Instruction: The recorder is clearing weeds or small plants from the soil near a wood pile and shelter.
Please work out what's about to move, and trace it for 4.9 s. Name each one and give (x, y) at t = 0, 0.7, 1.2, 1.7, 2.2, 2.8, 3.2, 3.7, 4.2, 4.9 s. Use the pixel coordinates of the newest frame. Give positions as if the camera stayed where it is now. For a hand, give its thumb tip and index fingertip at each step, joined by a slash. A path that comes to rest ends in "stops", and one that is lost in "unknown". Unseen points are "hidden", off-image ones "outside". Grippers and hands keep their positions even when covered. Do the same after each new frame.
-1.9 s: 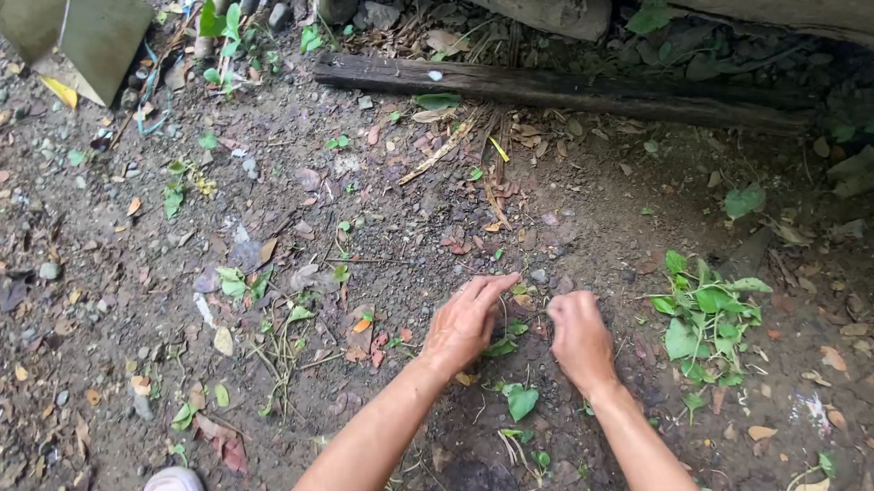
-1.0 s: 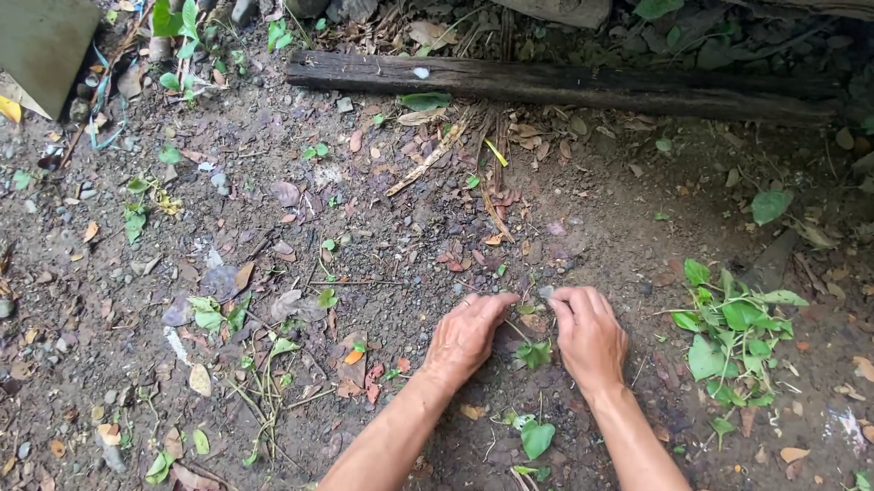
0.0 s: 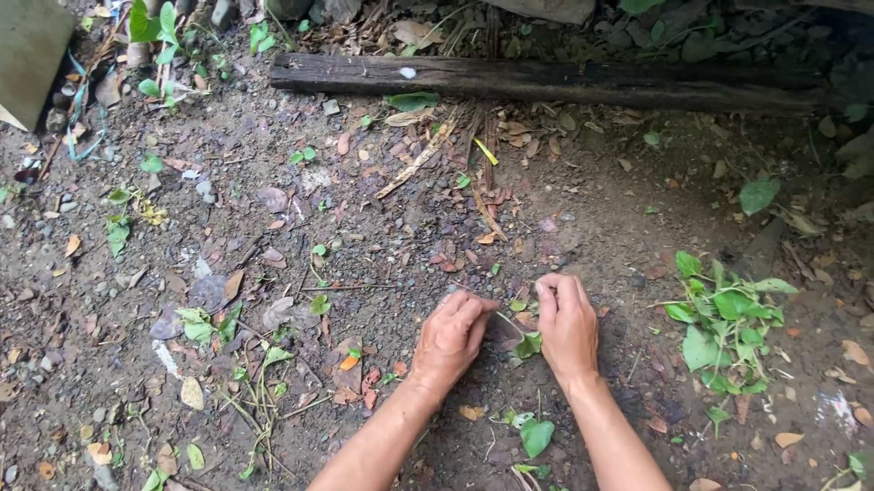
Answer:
small leafy sprig with thin stem: (526, 344) (450, 342) (450, 342) (450, 342) (450, 342) (450, 342) (450, 342) (450, 342) hidden hidden
left hand: (484, 315)/(492, 307) (727, 290)/(766, 268) (591, 274)/(626, 241) (277, 274)/(302, 231) (175, 197)/(161, 153) (252, 192)/(253, 165) (282, 187)/(284, 169) (259, 157)/(260, 138) (232, 149)/(232, 124) (200, 149)/(220, 110)
right hand: (543, 285)/(547, 282) (815, 297)/(817, 292) (673, 277)/(676, 268) (453, 266)/(454, 232) (291, 182)/(296, 160) (312, 221)/(321, 210) (325, 223)/(332, 221) (331, 201)/(339, 202) (340, 152)/(343, 148) (357, 144)/(357, 141)

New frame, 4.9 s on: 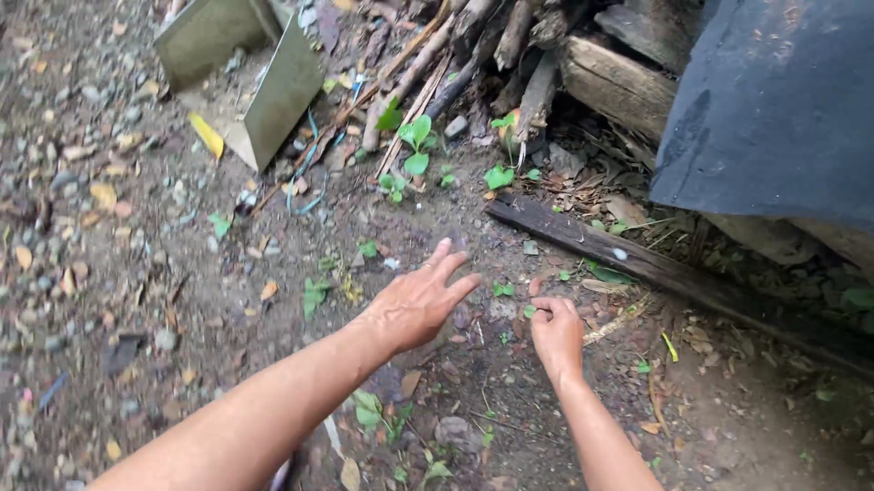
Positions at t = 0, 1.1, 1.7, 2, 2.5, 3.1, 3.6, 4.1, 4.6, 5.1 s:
tiny green seedling: (503, 289) (503, 289) (492, 288) (488, 289) (490, 280) (424, 221) (436, 188) hidden hidden hidden
left hand: (437, 302)/(476, 275) (494, 303)/(508, 288) (484, 288)/(493, 284) (482, 287)/(487, 286) (484, 283)/(488, 277) (421, 225)/(424, 220) (412, 184)/(415, 169) (444, 169)/(444, 158) (431, 158)/(438, 135) (425, 166)/(435, 134)
right hand: (542, 310)/(538, 303) (519, 333)/(525, 327) (496, 306)/(508, 296) (497, 300)/(502, 295) (502, 299)/(506, 297) (438, 236)/(440, 232) (449, 197)/(463, 191) (471, 192)/(488, 179) (502, 204)/(519, 183) (509, 204)/(526, 190)

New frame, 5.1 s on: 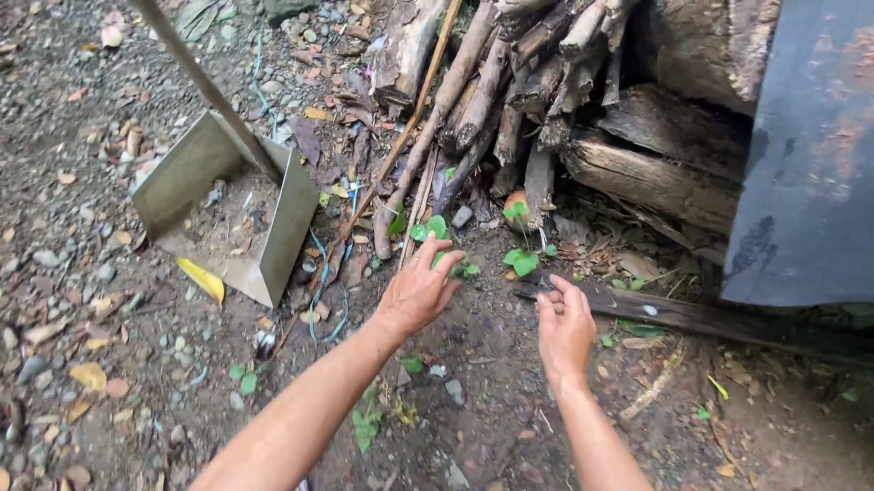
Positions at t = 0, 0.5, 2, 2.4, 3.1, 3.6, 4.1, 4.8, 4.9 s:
weed with broad oval leaves: (433, 232) (433, 232) (449, 268) (455, 267) (453, 264) (481, 268) (517, 307) (525, 370) (525, 370)
left hand: (457, 285)/(461, 254) (434, 262)/(446, 235) (433, 266)/(444, 253) (440, 263)/(447, 254) (425, 268)/(442, 253) (459, 272)/(467, 258) (474, 284)/(494, 273) (515, 330)/(539, 325) (502, 309)/(528, 299)
right hand: (541, 297)/(552, 279) (510, 277)/(522, 263) (481, 292)/(483, 288) (499, 286)/(504, 290) (455, 273)/(465, 252) (470, 295)/(470, 294) (544, 334)/(545, 316) (569, 352)/(574, 341) (554, 325)/(558, 320)

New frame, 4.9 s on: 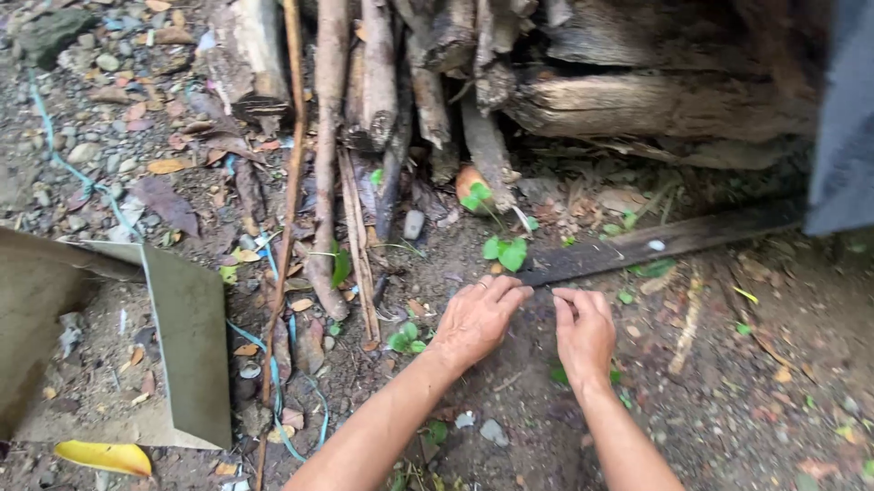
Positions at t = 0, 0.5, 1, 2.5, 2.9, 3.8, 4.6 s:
weed with heart-shaped leaves: (505, 251) (505, 251) (507, 234) (604, 346) (642, 397) hidden hidden
left hand: (504, 312)/(527, 290) (481, 255)/(491, 218) (491, 243)/(501, 226) (594, 355)/(601, 345) (623, 367)/(639, 352) (403, 309)/(412, 291) (414, 326)/(421, 309)
right hand: (558, 300)/(559, 292) (523, 239)/(534, 222) (521, 231)/(523, 222) (606, 354)/(618, 354) (658, 374)/(660, 367) (412, 349)/(425, 335) (416, 349)/(425, 337)

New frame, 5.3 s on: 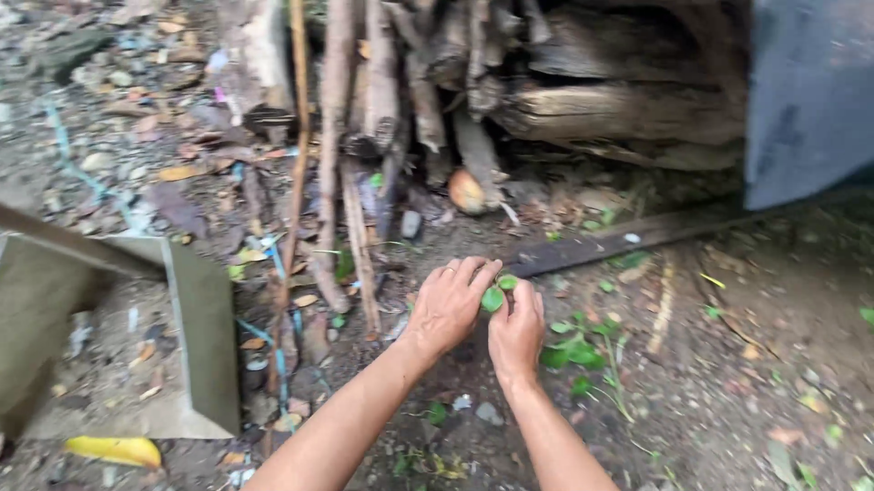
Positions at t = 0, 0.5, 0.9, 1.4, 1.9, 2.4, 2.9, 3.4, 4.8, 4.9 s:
small weed with round leaves: (498, 292) (593, 304) hidden hidden hidden hidden hidden hidden hidden hidden
thin green stem with narrow leaf: (344, 265) (344, 265) (344, 265) hidden hidden hidden (311, 261) (312, 266) (714, 345) (687, 346)
left hand: (474, 301)/(496, 261) (569, 319)/(588, 295) (466, 291)/(477, 265) (342, 283)/(344, 247) (346, 275)/(350, 262) (316, 266)/(317, 256) (313, 273)/(310, 264) (314, 275)/(313, 274) (640, 340)/(636, 333) (613, 344)/(611, 334)
right hand: (501, 291)/(504, 286) (601, 315)/(624, 301) (503, 287)/(505, 275) (394, 285)/(396, 275) (427, 272)/(433, 260) (425, 258)/(431, 258) (339, 269)/(341, 266) (332, 269)/(335, 266) (694, 336)/(690, 326) (671, 334)/(669, 324)

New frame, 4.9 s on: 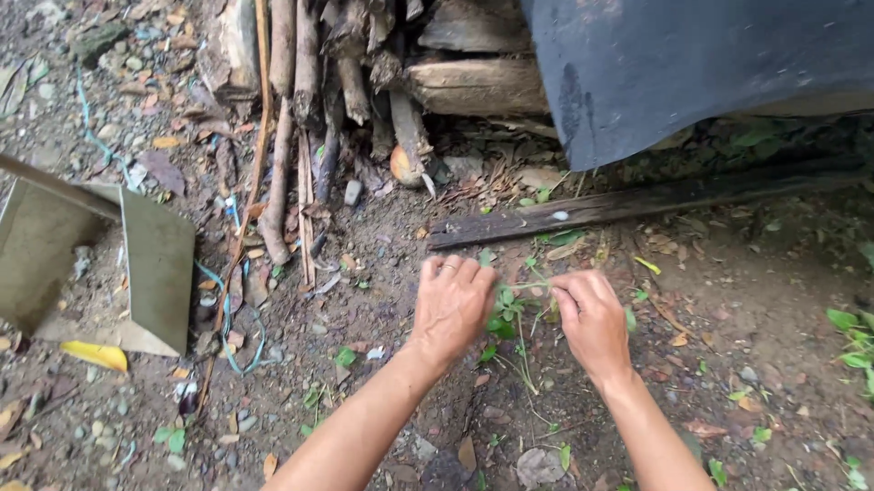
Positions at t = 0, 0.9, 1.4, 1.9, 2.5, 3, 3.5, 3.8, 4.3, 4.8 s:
weed with broad oval leaves: (503, 325) (494, 324) (532, 329) (846, 355) hidden hidden hidden hidden hidden hidden
left hand: (490, 287)/(490, 277) (482, 364)/(483, 301) (528, 366)/(534, 301) (811, 379)/(866, 323) (843, 368)/outside (602, 274)/(645, 227) (368, 275)/(402, 230) (322, 263)/(342, 213) (343, 302)/(356, 266) (370, 285)/(375, 270)
right hand: (555, 290)/(556, 281) (486, 362)/(494, 292) (559, 332)/(542, 315) outside outside (726, 283)/(719, 257) (501, 265)/(490, 241) (436, 271)/(428, 242) (416, 299)/(415, 281) (407, 301)/(408, 292)

